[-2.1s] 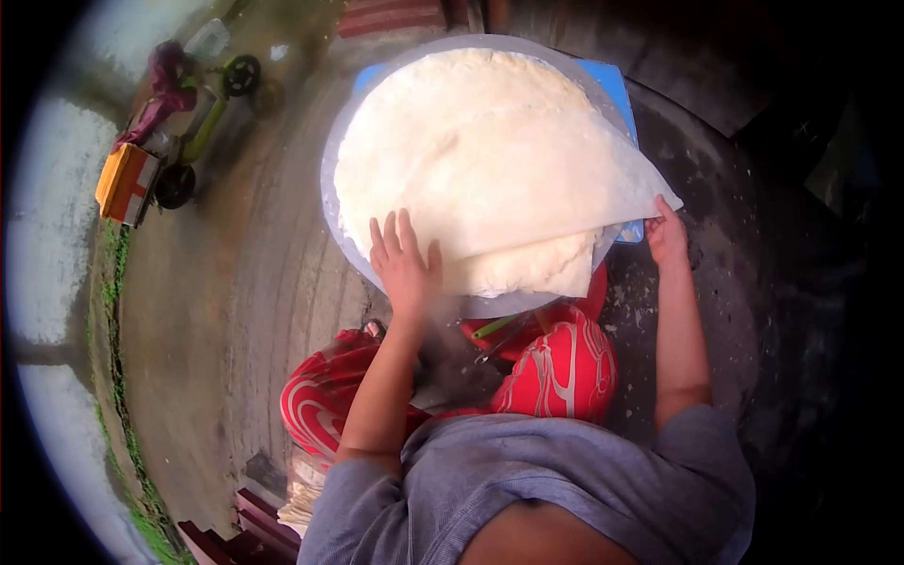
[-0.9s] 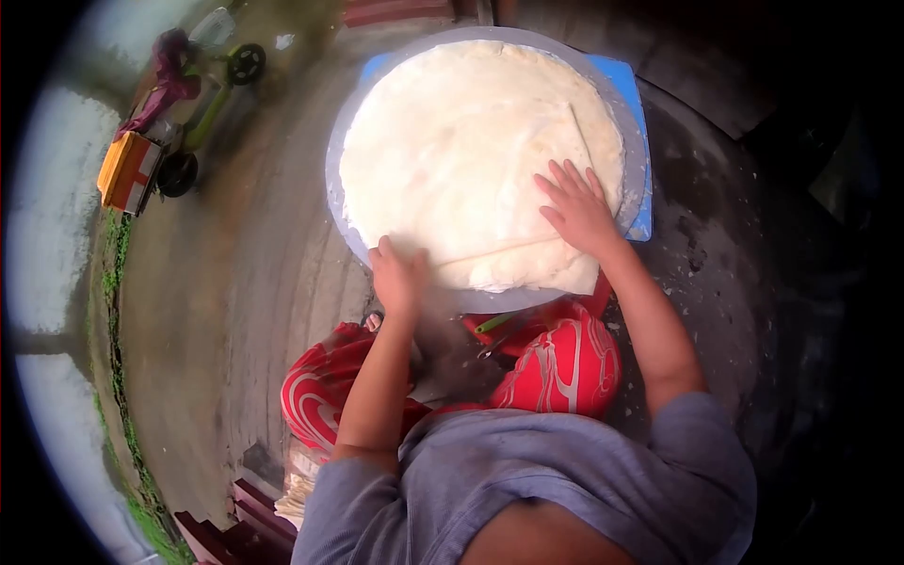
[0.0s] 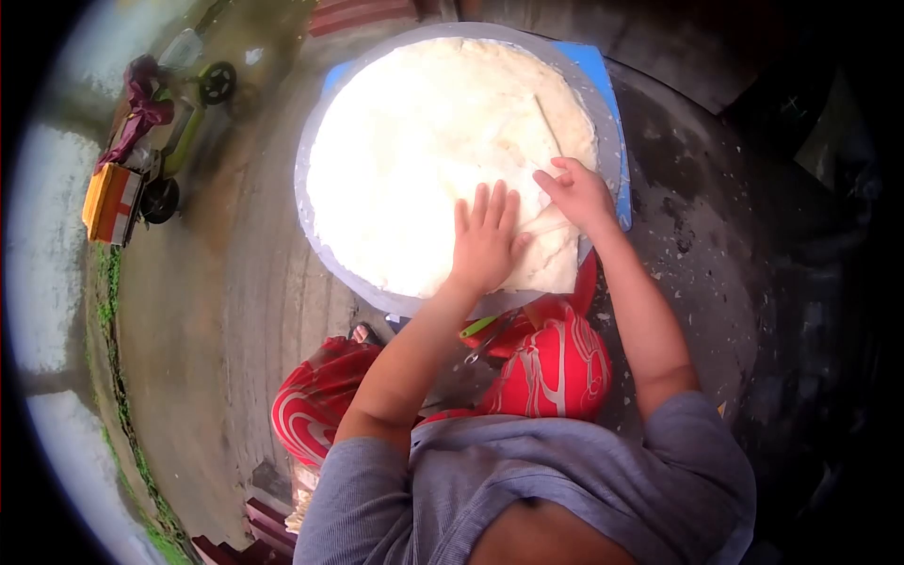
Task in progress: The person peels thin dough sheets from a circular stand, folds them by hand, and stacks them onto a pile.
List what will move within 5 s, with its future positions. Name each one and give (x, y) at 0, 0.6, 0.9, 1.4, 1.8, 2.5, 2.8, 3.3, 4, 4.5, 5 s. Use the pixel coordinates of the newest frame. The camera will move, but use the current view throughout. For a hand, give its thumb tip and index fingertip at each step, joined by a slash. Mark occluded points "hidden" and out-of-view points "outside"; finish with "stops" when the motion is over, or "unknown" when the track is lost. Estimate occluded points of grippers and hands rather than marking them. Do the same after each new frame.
thin white dough sheet: (506, 177) (511, 182) (511, 185) (467, 193) (252, 494) (334, 550) (325, 557) (312, 544) stops
thin white dough sheet: (403, 134) (403, 134) (403, 134) (403, 134) (403, 134) (403, 134) (403, 134) (403, 134) (430, 168) (433, 150) (434, 161)
left hand: (525, 232)/(511, 192) (493, 174)/(474, 139) (490, 176)/(476, 146) (363, 346)/(369, 319) (260, 554)/(254, 513) outside outside (304, 558)/(288, 552) (305, 460)/(286, 443) (415, 333)/(395, 288) (421, 319)/(414, 282)
right hand: (538, 185)/(559, 162) (553, 199)/(564, 168) (550, 185)/(572, 147) (420, 187)/(414, 150) (222, 543)/(191, 493) (332, 544)/(316, 533) (319, 550)/(309, 543) (352, 312)/(349, 296) (400, 262)/(405, 262) (387, 196)/(401, 183) (369, 161)/(382, 158)

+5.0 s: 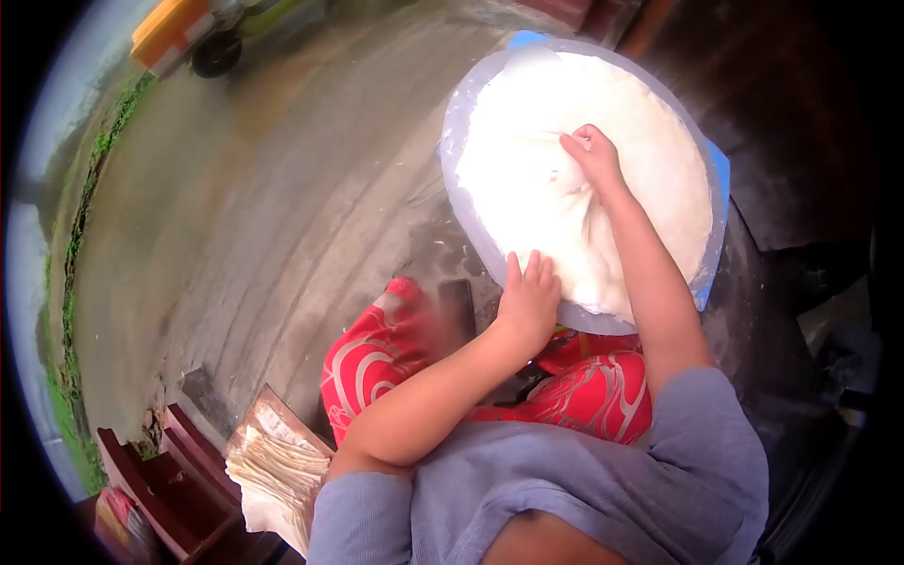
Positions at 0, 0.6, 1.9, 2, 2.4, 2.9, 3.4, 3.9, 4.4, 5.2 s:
thin white dough sheet: (586, 172) (605, 161) (806, 304) (796, 255) (736, 91) (638, 292) (615, 235) (627, 240) (663, 241) (685, 230)
left hand: (545, 312)/(551, 274) (553, 326)/(558, 291) (728, 198)/(737, 186) (717, 149)/(725, 142) outside (498, 376)/(502, 360) (531, 269)/(524, 245) (497, 286)/(513, 264) (473, 237)/(489, 221) (528, 220)/(544, 213)
right hand: (565, 142)/(573, 146) (577, 103)/(597, 94) unknown

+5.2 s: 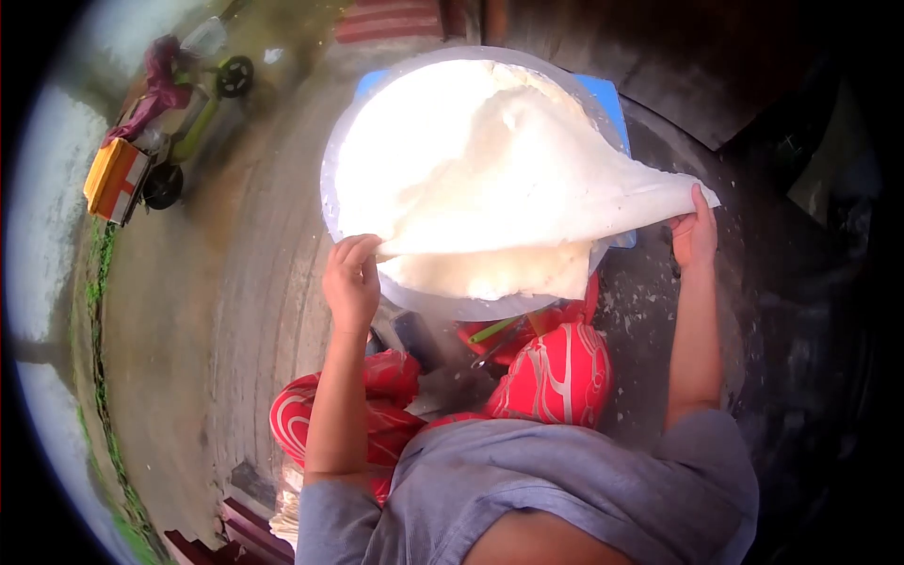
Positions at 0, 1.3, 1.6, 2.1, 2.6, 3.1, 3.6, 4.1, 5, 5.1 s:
thin white dough sheet: (530, 184) (489, 62) (483, 158) (516, 217) (512, 215) (497, 216) (478, 218) (477, 225) (467, 224) (468, 229)
left hand: (366, 251)/(373, 239) (310, 127)/(315, 120) (334, 215)/(340, 204) (449, 298)/(451, 259) (417, 240)/(410, 211) (582, 292)/(578, 258) (524, 279)/(519, 246) (433, 268)/(423, 241) (380, 261)/(380, 260) (386, 257)/(386, 256)
right hand: (699, 183)/(690, 174) outside (647, 147)/(636, 144) (643, 232)/(637, 228) (641, 234)/(638, 228) (572, 231)/(576, 210) (534, 224)/(528, 211) (522, 202)/(531, 172) (444, 205)/(436, 189) (447, 195)/(438, 182)

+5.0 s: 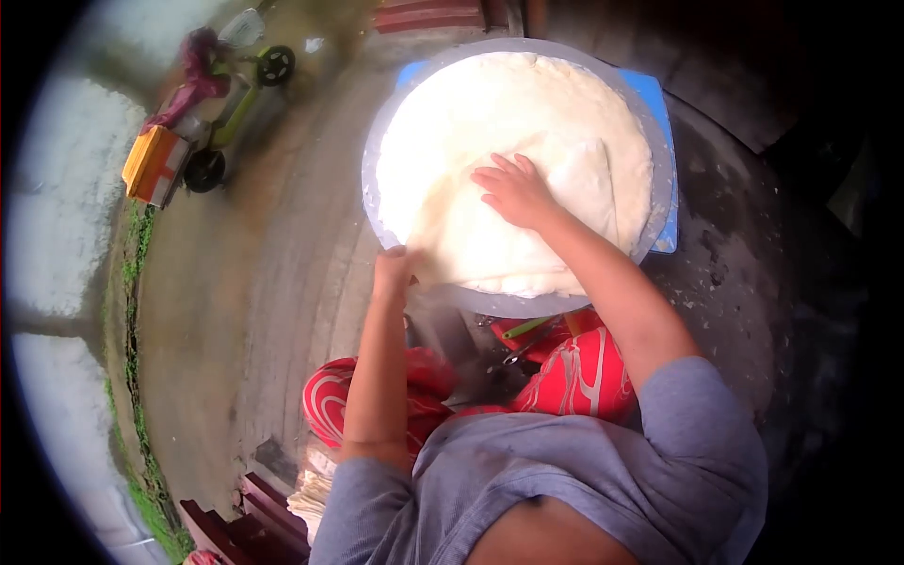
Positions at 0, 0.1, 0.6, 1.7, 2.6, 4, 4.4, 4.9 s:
thin white dough sheet: hidden hidden hidden hidden hidden outside (320, 545) (331, 530)
thin white dough sheet: (508, 219) (509, 224) (573, 202) (564, 202) (561, 207) (252, 551) (252, 519) (257, 540)
left hand: (419, 252)/(419, 252) (425, 249)/(425, 248) (528, 201)/(528, 195) (567, 255)/(563, 215) (530, 239)/(499, 204) outside (322, 556)/(319, 553) (325, 538)/(312, 531)
right hand: (486, 200)/(477, 183) (489, 189)/(480, 176) (639, 190)/(644, 171) (593, 232)/(596, 203) (596, 217)/(617, 185) (228, 550)/(204, 527) (232, 525)/(211, 502) (241, 547)/(221, 526)

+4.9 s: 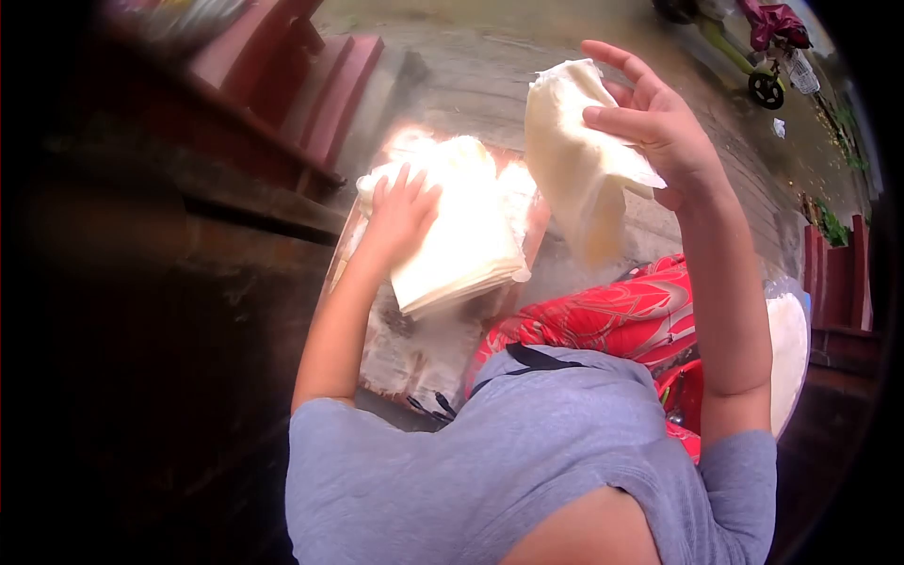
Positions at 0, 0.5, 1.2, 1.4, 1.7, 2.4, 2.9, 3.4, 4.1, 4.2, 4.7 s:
thin white dough sheet: (582, 155) (421, 223) (431, 200) (439, 214) (444, 215) (452, 218) (447, 218) (462, 209) stops
small dough scrap: hidden hidden hidden hidden hidden hidden hidden hidden (515, 275) (519, 274) (729, 495)
left hand: (428, 211)/(434, 186) (381, 181)/(401, 163) (390, 200)/(398, 186) (371, 217)/(352, 208) (442, 210)/(448, 180) (415, 187)/(407, 166) (398, 252)/(373, 235) (405, 274)/(388, 243) (504, 269)/(503, 230) (504, 271)/(503, 231) (465, 205)/(448, 173)
right hand: (584, 114)/(581, 54) (470, 219)/(477, 158) (492, 234)/(495, 180) (500, 236)/(507, 181) (470, 278)/(460, 242) (489, 306)/(452, 284) (526, 242)/(535, 244) (533, 247)/(536, 247) (523, 275)/(525, 274) (531, 268)/(532, 269) (747, 463)/(748, 468)

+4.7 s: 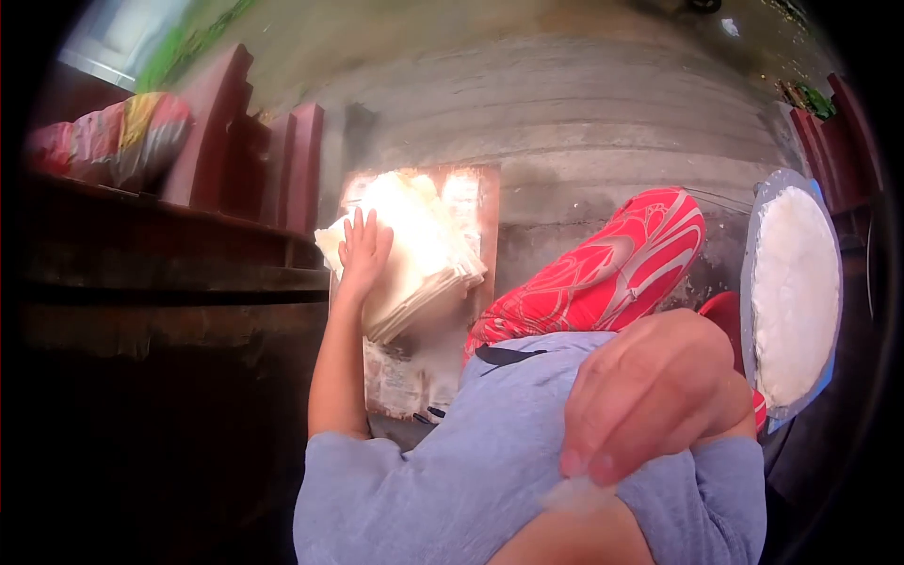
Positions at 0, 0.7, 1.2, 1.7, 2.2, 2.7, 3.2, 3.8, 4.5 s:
thin white dough sheet: (794, 294) (794, 294) (794, 294) (795, 294) (797, 291) (789, 288) (788, 286) (785, 309) (821, 397)
left hand: (391, 234)/(375, 212) (554, 195)/(562, 172) (766, 277)/(776, 269) (735, 323)/(749, 303) (734, 313)/(756, 285) (742, 301)/(756, 285) (746, 303)/(755, 287) (751, 312)/(754, 295) (788, 334)/(771, 380)
right hand: (624, 448)/(609, 457) (761, 300)/(766, 296) (761, 317)/(764, 314) (764, 308)/(762, 309) (771, 283)/(778, 288) (798, 277)/(805, 269) (813, 249)/(812, 256) (818, 266)/(831, 272) unknown

